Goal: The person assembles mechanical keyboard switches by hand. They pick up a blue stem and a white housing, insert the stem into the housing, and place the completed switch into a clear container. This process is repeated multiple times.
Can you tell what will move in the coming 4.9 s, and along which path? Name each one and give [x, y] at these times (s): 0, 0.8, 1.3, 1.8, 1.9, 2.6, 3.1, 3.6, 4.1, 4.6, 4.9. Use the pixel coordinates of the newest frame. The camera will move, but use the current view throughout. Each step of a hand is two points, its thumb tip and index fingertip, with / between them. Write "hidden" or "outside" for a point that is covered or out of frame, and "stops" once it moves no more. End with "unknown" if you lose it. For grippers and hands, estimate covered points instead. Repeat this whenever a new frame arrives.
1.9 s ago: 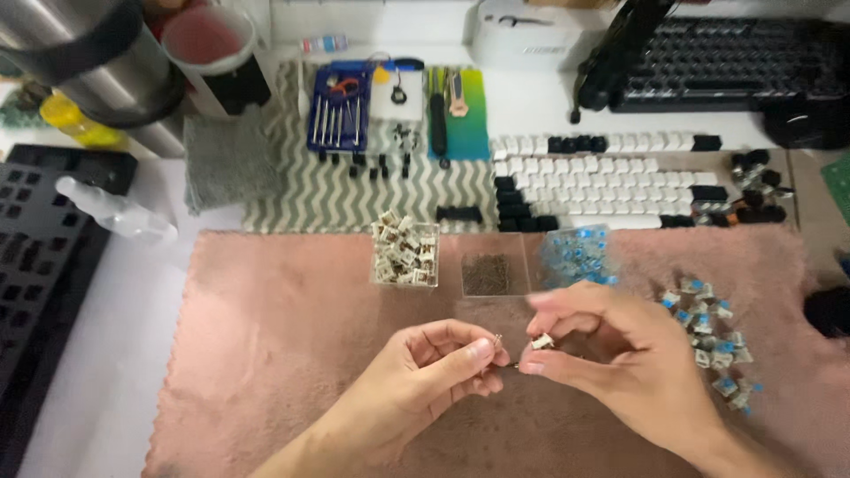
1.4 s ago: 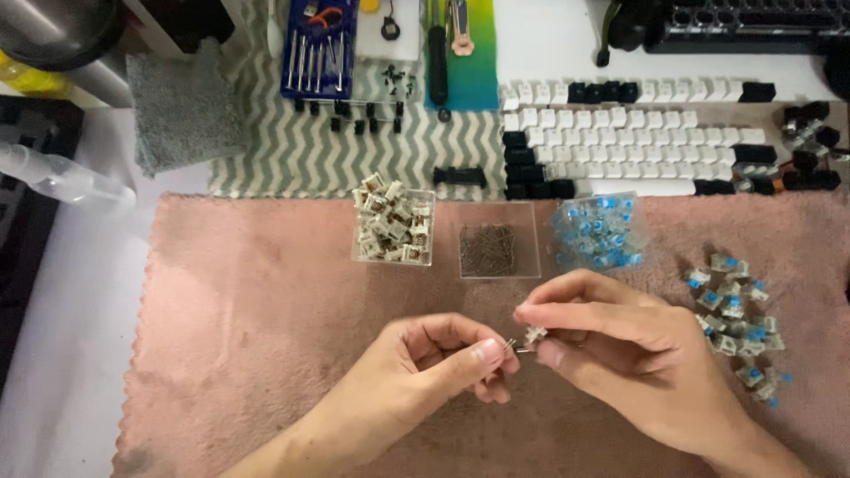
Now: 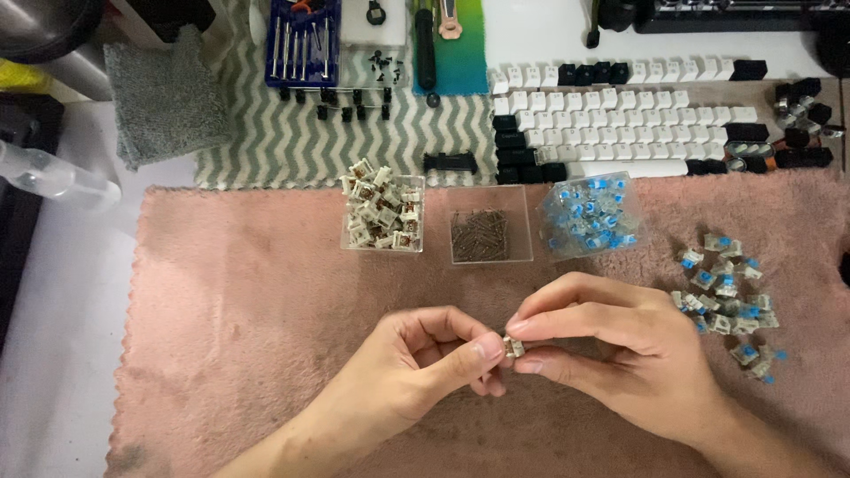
white switch housing: [514, 348] [523, 319] [541, 317] [531, 331] [528, 335] [523, 351] [518, 353] [521, 361] [526, 365] [520, 362] [515, 357]
blue stem in clear top housing: hidden [470, 325] [472, 311] [481, 323] [485, 330] [504, 355] [502, 353] [505, 361] [512, 362] [501, 361] [496, 359]
left hand: [494, 347]/[501, 358] [459, 308]/[502, 322] [455, 308]/[494, 289] [479, 343]/[488, 313] [483, 354]/[492, 320] [510, 385]/[508, 346] [503, 373]/[500, 334] [505, 391]/[496, 359] [506, 383]/[505, 370] [508, 383]/[497, 334] [506, 378]/[498, 347]
right hand: [522, 367]/[513, 336] [537, 331]/[521, 305] [559, 327]/[547, 303] [548, 343]/[537, 320] [543, 347]/[534, 325] [530, 373]/[527, 349] [532, 374]/[524, 348] [531, 372]/[526, 352] [534, 381]/[538, 358] [528, 373]/[526, 350] [533, 362]/[518, 347]

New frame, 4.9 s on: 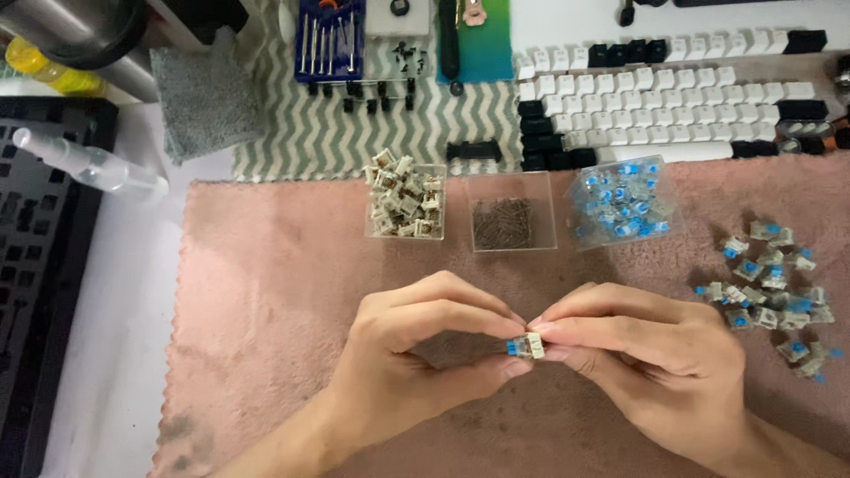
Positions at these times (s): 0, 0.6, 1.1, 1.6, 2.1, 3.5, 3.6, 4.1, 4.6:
white switch housing: [535, 345] [533, 348] [535, 340] [553, 338] [546, 346] [540, 342] [533, 338] [537, 346] [789, 230]
blue stem in clear top housing: [517, 347] [519, 350] [519, 340] [545, 349] [539, 353] [526, 337] [520, 333] [526, 348] [786, 223]
left hand: [526, 365]/[517, 334] [519, 365]/[522, 340] [524, 355]/[515, 326] [520, 364]/[515, 316] [525, 365]/[520, 339] [527, 368]/[540, 329] [524, 360]/[531, 330] [540, 382]/[539, 338] [540, 362]/[529, 362]
right hand: [555, 351]/[540, 335] [543, 355]/[535, 343] [547, 348]/[544, 325] [561, 349]/[556, 280] [555, 364]/[560, 298] [556, 364]/[601, 335] [554, 372]/[595, 325] [541, 370]/[542, 351] [839, 287]/[807, 239]

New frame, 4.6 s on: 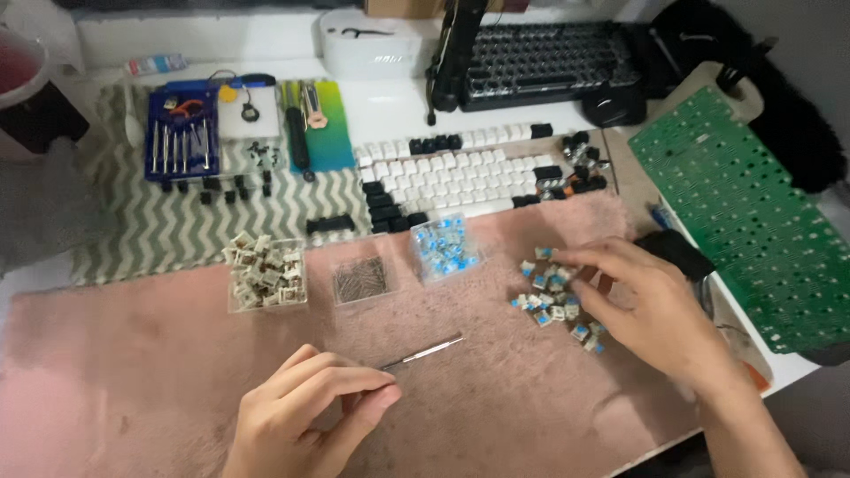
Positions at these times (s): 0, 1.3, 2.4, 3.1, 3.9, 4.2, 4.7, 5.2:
blue stem in clear top housing: hidden hidden hidden [406, 357] [377, 389] [374, 384] [337, 360] [324, 330]
small metal spring: hidden hidden hidden hidden hidden hidden [354, 254] [348, 281]
left hand: [395, 386]/[386, 388] [392, 390]/[387, 390] [376, 372]/[373, 370] [387, 398]/[361, 355] [385, 403]/[374, 388] [382, 398]/[371, 383] [347, 370]/[337, 356] [323, 340]/[330, 322]
right hand: [577, 286]/[555, 259] [457, 239]/[458, 238] [443, 255]/[431, 244] [411, 350]/[414, 368] [385, 262]/[390, 272] [370, 271]/[363, 271] [368, 266]/[359, 266] [337, 305]/[337, 308]

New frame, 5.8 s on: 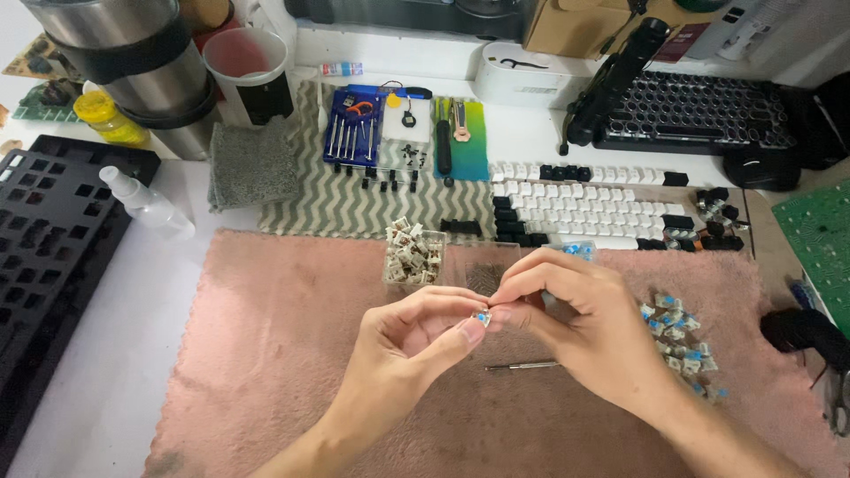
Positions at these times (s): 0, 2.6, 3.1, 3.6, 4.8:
blue stem in clear top housing: [482, 317] hidden hidden hidden [479, 357]
white switch housing: hidden [421, 276] [476, 364] [492, 372] hidden
small metal spring: [489, 305] hidden hidden hidden [495, 366]
right hand: [494, 305]/[492, 309] [435, 284]/[432, 279] [488, 377]/[483, 363] [507, 387]/[494, 370] [509, 377]/[503, 363]

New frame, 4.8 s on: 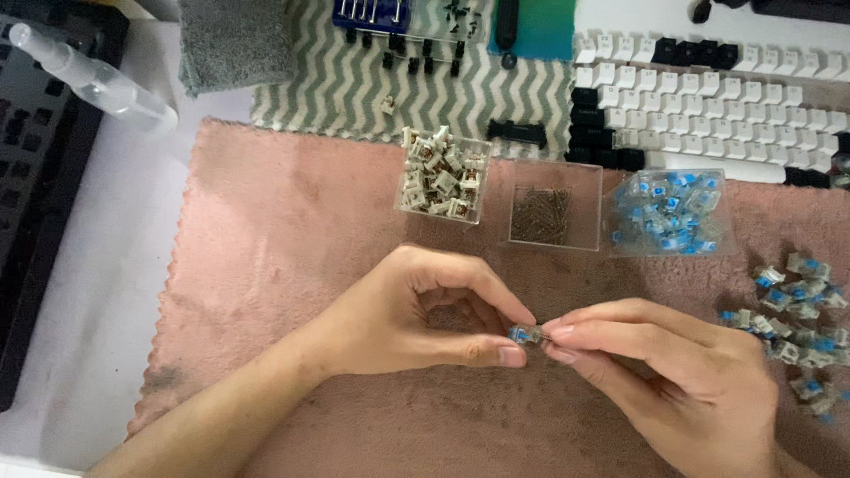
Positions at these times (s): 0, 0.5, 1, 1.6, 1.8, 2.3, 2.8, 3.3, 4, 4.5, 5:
blue stem in clear top housing: [522, 335] [515, 337] [523, 337] [515, 321] [530, 322] [535, 345] [540, 359] [542, 357] [537, 358] [537, 366] [553, 364]
white switch housing: hidden hidden hidden [552, 331] [650, 306] [647, 319] [613, 368] [594, 350] [575, 353] [564, 362] [571, 371]
small metal spring: [542, 337] [534, 339] [537, 341] [530, 327] [537, 333] [556, 349] [561, 364] [562, 363] [554, 361] hidden hidden
left hand: [513, 364]/[533, 328] [508, 368]/[529, 335] [510, 365]/[531, 329] [508, 341]/[525, 313] [527, 349]/[535, 319] [539, 375]/[544, 337] [546, 397]/[549, 348] [544, 384]/[549, 345] [542, 384]/[553, 343] [544, 401]/[546, 357] [539, 384]/[564, 350]
right hand: [560, 355]/[555, 338] [551, 357]/[551, 345] [554, 357]/[554, 326] [559, 353]/[553, 314] [662, 333]/[652, 285] [666, 335]/[654, 303] [639, 385]/[580, 345] [609, 378]/[592, 341] [576, 374]/[575, 337] [563, 378]/[570, 351] [569, 383]/[586, 360]

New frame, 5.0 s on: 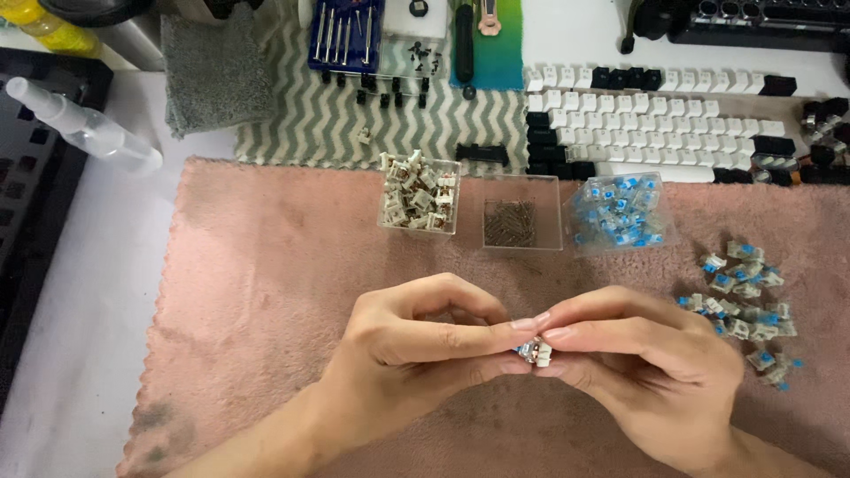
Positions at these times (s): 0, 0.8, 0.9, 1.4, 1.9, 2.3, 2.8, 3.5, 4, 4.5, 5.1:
blue stem in clear top housing: [526, 349] [526, 341] [529, 341] [535, 341] [527, 348] [525, 364] [521, 366] [516, 337] [633, 455] outside outside
white switch housing: [542, 353] [542, 350] [543, 348] [544, 347] [541, 350] [540, 364] [537, 367] [526, 333] [627, 470] outside outside
left hand: [515, 367]/[532, 331] [514, 358]/[526, 332] [510, 353]/[526, 335] [511, 349]/[534, 333] [526, 362]/[531, 336] [525, 375]/[528, 356] [521, 383]/[525, 358] [527, 362]/[520, 331] outside outside outside
right hand: [543, 368]/[555, 344] [539, 366]/[558, 343] [540, 364]/[560, 342] [544, 359]/[560, 343] [548, 363]/[550, 344] [557, 375]/[549, 362] [545, 374]/[543, 360] [542, 379]/[531, 325] [646, 437]/[606, 431] outside/[677, 474] outside

